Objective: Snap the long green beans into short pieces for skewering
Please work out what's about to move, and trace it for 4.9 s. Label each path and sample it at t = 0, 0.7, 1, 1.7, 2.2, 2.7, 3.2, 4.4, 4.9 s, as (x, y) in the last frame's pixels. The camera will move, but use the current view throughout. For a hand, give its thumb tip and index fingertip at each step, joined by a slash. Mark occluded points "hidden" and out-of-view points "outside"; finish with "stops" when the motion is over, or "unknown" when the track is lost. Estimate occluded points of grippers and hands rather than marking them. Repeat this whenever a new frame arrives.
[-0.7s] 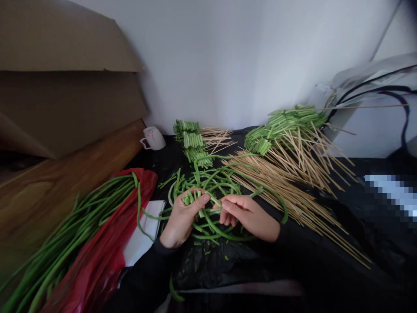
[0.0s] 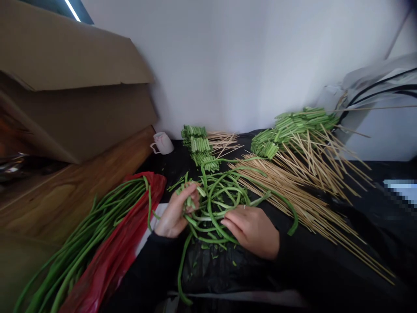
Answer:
long green bean: hidden hidden hidden hidden hidden (256, 188) (277, 173) (242, 159) (247, 161)
handful of short bean pieces: (192, 202) (186, 176) (197, 182) hidden hidden hidden hidden hidden hidden
left hand: (198, 184)/(196, 190) (189, 165)/(188, 165) (207, 174)/(202, 167) (208, 202)/(212, 199) (204, 200)/(206, 203) (225, 220)/(224, 207) (220, 215)/(219, 211) (191, 176)/(194, 171) (222, 193)/(224, 191)
right hand: (223, 220)/(228, 227) (222, 226)/(228, 232) (223, 221)/(231, 226) (235, 209)/(233, 202) (254, 194)/(250, 187) (244, 203)/(235, 203) (303, 178)/(296, 172) (262, 163)/(261, 172) (249, 163)/(249, 170)

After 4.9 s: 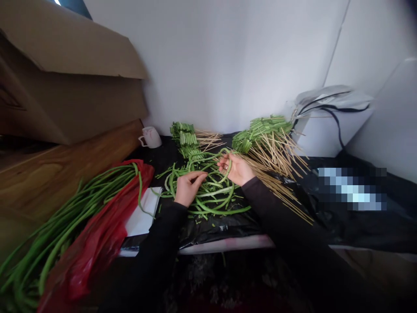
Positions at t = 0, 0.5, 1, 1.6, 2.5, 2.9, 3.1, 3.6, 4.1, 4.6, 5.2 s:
long green bean: (226, 150) (224, 153) (224, 156) (223, 158) (223, 158) (222, 161) (223, 160) (221, 161) (223, 164) (223, 165) (227, 164)
left hand: (206, 175)/(207, 175) (212, 180)/(212, 179) (202, 173)/(206, 173) (201, 172)/(206, 174) (206, 177)/(204, 178) (191, 170)/(191, 171) (187, 167)/(190, 172) (213, 186)/(210, 186) (200, 177)/(202, 178) (198, 175)/(199, 177) (202, 176)/(199, 174)
right hand: (228, 153)/(227, 157) (224, 151)/(220, 156) (217, 163)/(216, 166) (216, 164)/(216, 168) (214, 167)/(215, 170) (210, 174)/(212, 175) (213, 168)/(215, 172) (211, 172)/(213, 176) (212, 172)/(215, 176) (207, 180)/(210, 181) (212, 171)/(209, 171)

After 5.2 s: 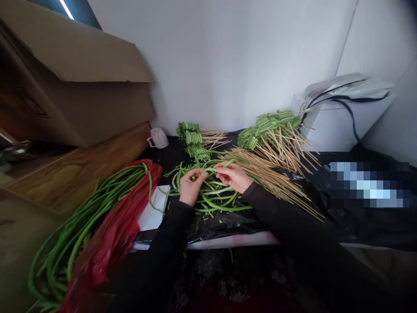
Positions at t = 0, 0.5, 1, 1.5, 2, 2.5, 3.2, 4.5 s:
long green bean: (233, 161) (233, 160) (228, 164) (227, 163) (227, 162) (222, 162) (218, 153) (208, 158)
handful of short bean pieces: (194, 177) (196, 180) (194, 178) (197, 179) (197, 183) (201, 182) (201, 183) (195, 182)
left hand: (208, 173)/(205, 172) (211, 176)/(211, 179) (207, 173)/(208, 174) (210, 175)/(209, 174) (204, 172)/(205, 177) (216, 180)/(217, 182) (217, 183)/(217, 186) (201, 170)/(198, 177)
right hand: (217, 168)/(215, 168) (219, 166)/(219, 169) (215, 173)/(215, 176) (213, 175)/(215, 178) (216, 169)/(209, 171) (216, 167)/(212, 173) (217, 173)/(216, 175) (210, 186)/(213, 183)

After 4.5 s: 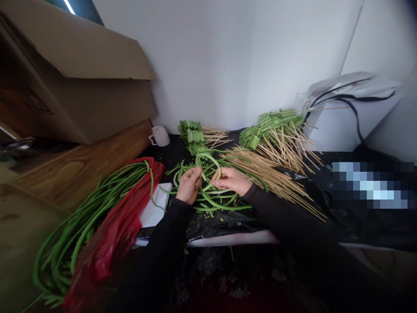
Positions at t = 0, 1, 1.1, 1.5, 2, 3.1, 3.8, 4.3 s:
long green bean: (210, 156) (211, 154) (211, 153) (224, 152) (219, 155) (211, 154) (223, 154) (222, 155)
left hand: (202, 168)/(199, 175) (219, 181)/(216, 188) (221, 184)/(218, 187) (212, 174)/(209, 179) (197, 164)/(197, 174) (221, 184)/(218, 186) (214, 177)/(211, 178) (212, 175)/(208, 176)
right hand: (211, 185)/(214, 181) (218, 171)/(217, 169) (218, 171)/(218, 170) (218, 170)/(222, 170) (214, 179)/(216, 177) (218, 169)/(220, 168) (217, 173)/(220, 172) (215, 175)/(216, 173)

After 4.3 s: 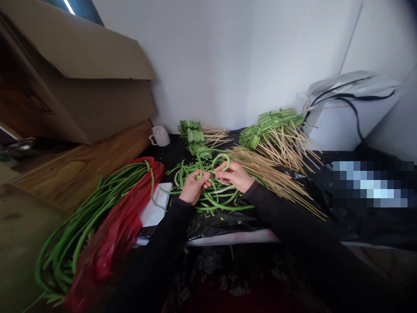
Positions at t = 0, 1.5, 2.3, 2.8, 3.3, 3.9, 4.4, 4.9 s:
long green bean: (223, 155) (225, 155) (214, 155) (217, 160) (215, 160) (210, 167) (221, 153) (263, 179)
left hand: (212, 174)/(209, 176) (204, 167)/(205, 173) (214, 174)/(214, 180) (222, 184)/(218, 185) (221, 184)/(217, 185) (203, 169)/(205, 173) (206, 172)/(203, 176) (216, 177)/(213, 177)
right hand: (216, 175)/(216, 172) (217, 172)/(216, 169) (218, 170)/(217, 169) (220, 166)/(221, 170) (218, 170)/(219, 171) (212, 184)/(213, 179) (226, 164)/(228, 160) (227, 155)/(213, 165)

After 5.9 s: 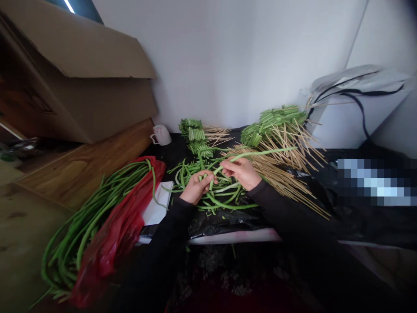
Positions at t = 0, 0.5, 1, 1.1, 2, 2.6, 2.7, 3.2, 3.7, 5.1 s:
long green bean: (254, 154) (244, 166) (246, 166) (246, 168) (236, 158) (242, 165) (240, 168) (235, 173) (237, 169) (221, 155)
left hand: (216, 175)/(215, 179) (207, 168)/(206, 172) (203, 165)/(206, 170) (209, 169)/(210, 174) (217, 175)/(214, 181) (215, 174)/(213, 178) (214, 172)/(211, 177) (207, 168)/(204, 174) (205, 165)/(208, 173) (208, 169)/(203, 171)
right hand: (221, 163)/(222, 166) (214, 173)/(217, 175) (216, 174)/(217, 175) (215, 176)/(217, 177) (220, 166)/(221, 170) (220, 168)/(221, 169) (219, 168)/(220, 169) (213, 178)/(215, 179) (217, 175)/(218, 175) (220, 167)/(218, 164)

